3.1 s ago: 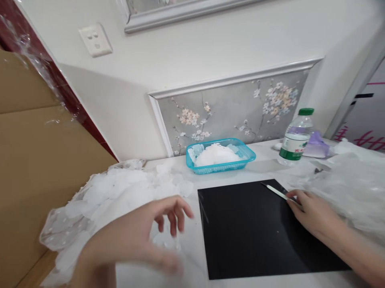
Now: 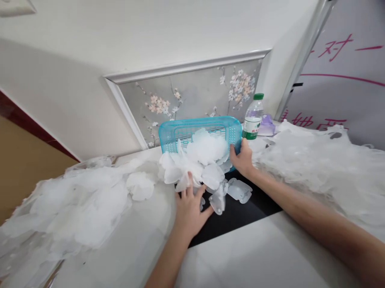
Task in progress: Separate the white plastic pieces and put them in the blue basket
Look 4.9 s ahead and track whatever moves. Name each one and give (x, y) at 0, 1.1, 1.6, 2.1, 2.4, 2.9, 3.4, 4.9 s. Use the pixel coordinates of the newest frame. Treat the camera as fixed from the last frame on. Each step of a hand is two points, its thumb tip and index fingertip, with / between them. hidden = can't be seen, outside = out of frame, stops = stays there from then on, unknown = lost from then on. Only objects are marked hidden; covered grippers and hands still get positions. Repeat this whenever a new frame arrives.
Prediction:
blue plastic basket: (200, 140) (194, 121) (191, 132) (188, 139) stops
heap of white plastic pieces: (197, 162) (201, 178) (201, 178) (201, 178) (198, 179) (198, 187) (198, 185) (198, 182)
left hand: (211, 206)/(205, 187) (196, 199)/(193, 179) (197, 200)/(194, 180) (181, 199)/(179, 180) (171, 189)/(164, 180) (198, 197)/(181, 177) (197, 192)/(177, 178) (189, 187)/(186, 190)
right hand: (232, 146)/(239, 149) (221, 126)/(227, 134) unknown

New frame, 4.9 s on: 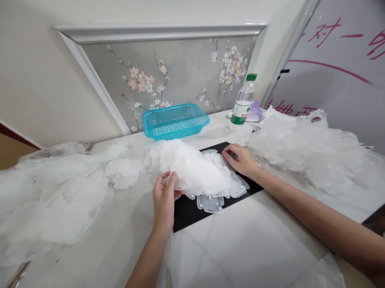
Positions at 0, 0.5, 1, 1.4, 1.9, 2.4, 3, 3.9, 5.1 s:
small stack of white plastic pieces: (184, 178) (187, 182) (195, 180) (195, 176) (192, 189) (202, 192) (205, 175) (204, 178) (193, 182)
left hand: (177, 173)/(174, 176) (181, 180)/(179, 175) (177, 173)/(186, 166) (191, 181)/(183, 164) (206, 185)/(192, 175) (213, 189)/(195, 187) (207, 187)/(202, 172) (200, 182)/(197, 184) (181, 181)/(179, 183)
right hand: (224, 153)/(224, 156) (225, 152)/(224, 156) (225, 153)/(223, 156) (225, 154)/(224, 157) (225, 152)/(226, 156) (221, 186)/(223, 189) (221, 168)/(224, 175) (209, 179)/(212, 174) (199, 194)/(197, 151)

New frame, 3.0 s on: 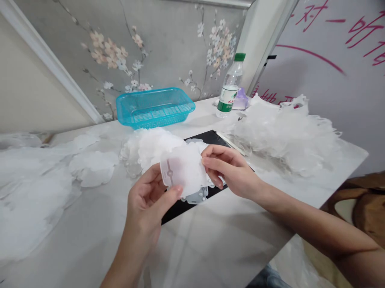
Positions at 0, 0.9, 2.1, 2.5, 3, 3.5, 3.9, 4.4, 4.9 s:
small stack of white plastic pieces: (183, 169) (185, 171) (174, 176) (180, 180) (178, 174) (170, 177) (169, 174) (174, 177) (170, 176)
left hand: (185, 183)/(179, 166) (180, 176)/(177, 178) (159, 176)/(158, 178) (163, 178)/(170, 182) (151, 179)/(165, 187) (176, 177)/(175, 171) (177, 181)/(175, 179) (163, 178)/(169, 169) (151, 175)/(165, 162)
right hand: (203, 159)/(205, 167) (190, 173)/(194, 167) (181, 188)/(178, 142) (184, 179)/(175, 174) (186, 165)/(191, 182) (180, 217)/(161, 182) (182, 181)/(175, 159) (188, 168)/(181, 178) (188, 169)/(179, 170)

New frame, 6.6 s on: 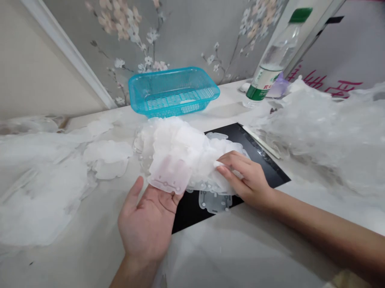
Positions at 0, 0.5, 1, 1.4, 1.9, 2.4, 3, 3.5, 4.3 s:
small stack of white plastic pieces: (171, 171) (187, 178) (199, 176) (190, 173) (190, 178) (190, 177) (175, 175) (185, 178) (201, 193)
left hand: (144, 176)/(161, 160) (166, 176)/(176, 159) (172, 175)/(198, 164) (188, 184)/(190, 162) (186, 186)/(191, 164) (172, 176)/(183, 162) (178, 180)/(176, 176) (192, 185)/(190, 172) (175, 175)/(203, 168)
right hand: (219, 168)/(216, 173) (241, 152)/(244, 177) (241, 215)/(214, 176) (228, 173)/(218, 163) (222, 178)/(214, 168) (227, 173)/(219, 161) (223, 175)/(220, 165) (228, 166)/(229, 167) (237, 181)/(225, 175)

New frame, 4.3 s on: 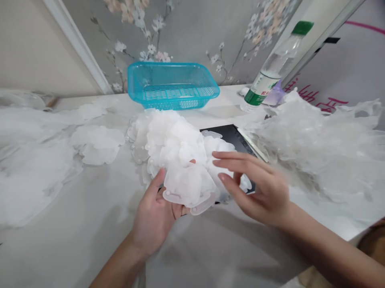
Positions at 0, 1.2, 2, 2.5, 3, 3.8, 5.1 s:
small stack of white plastic pieces: (188, 186) (183, 183) (182, 183) (184, 185) (181, 184) (195, 192) (199, 189)
left hand: (165, 166)/(194, 163) (164, 179)/(175, 153) (164, 171)/(178, 158) (163, 167)/(181, 160) (171, 174)/(185, 161) (182, 178)/(196, 173) (184, 174)/(195, 168)
right hand: (224, 176)/(214, 169) (224, 169)/(223, 171) (239, 153)/(242, 157) (236, 158)/(240, 156) (203, 212)/(192, 194) (218, 177)/(208, 176) (218, 170)/(216, 171)

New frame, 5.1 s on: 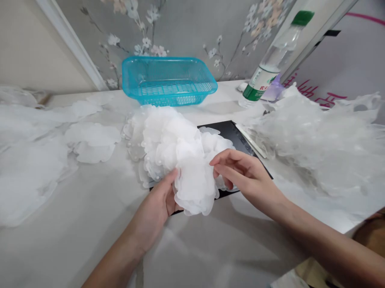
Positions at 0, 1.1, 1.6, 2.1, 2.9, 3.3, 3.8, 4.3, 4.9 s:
blue plastic basket: (168, 81) (168, 81) (168, 81) (168, 81) (173, 75) (179, 78) stops
heap of white plastic pieces: (171, 142) (171, 142) (171, 142) (171, 142) (171, 142) (171, 142) (171, 142) (184, 153) (179, 158)
small stack of white plastic pieces: (196, 186) (196, 184) (189, 186) (164, 146) (202, 64) stops
left hand: (180, 171)/(191, 166) (196, 185)/(193, 169) (197, 191)/(193, 180) (163, 147)/(166, 149) (150, 99)/(146, 102) (144, 106)/(127, 104) (154, 112)/(141, 119) (160, 109)/(159, 127) (151, 120)/(142, 108)
right hand: (215, 166)/(213, 168) (202, 184)/(203, 184) (205, 179)/(204, 172) (231, 143)/(229, 151) (230, 155)/(227, 162) (234, 158)/(228, 166) (236, 152)/(232, 159) (231, 150)/(229, 156) (232, 146)/(231, 155)

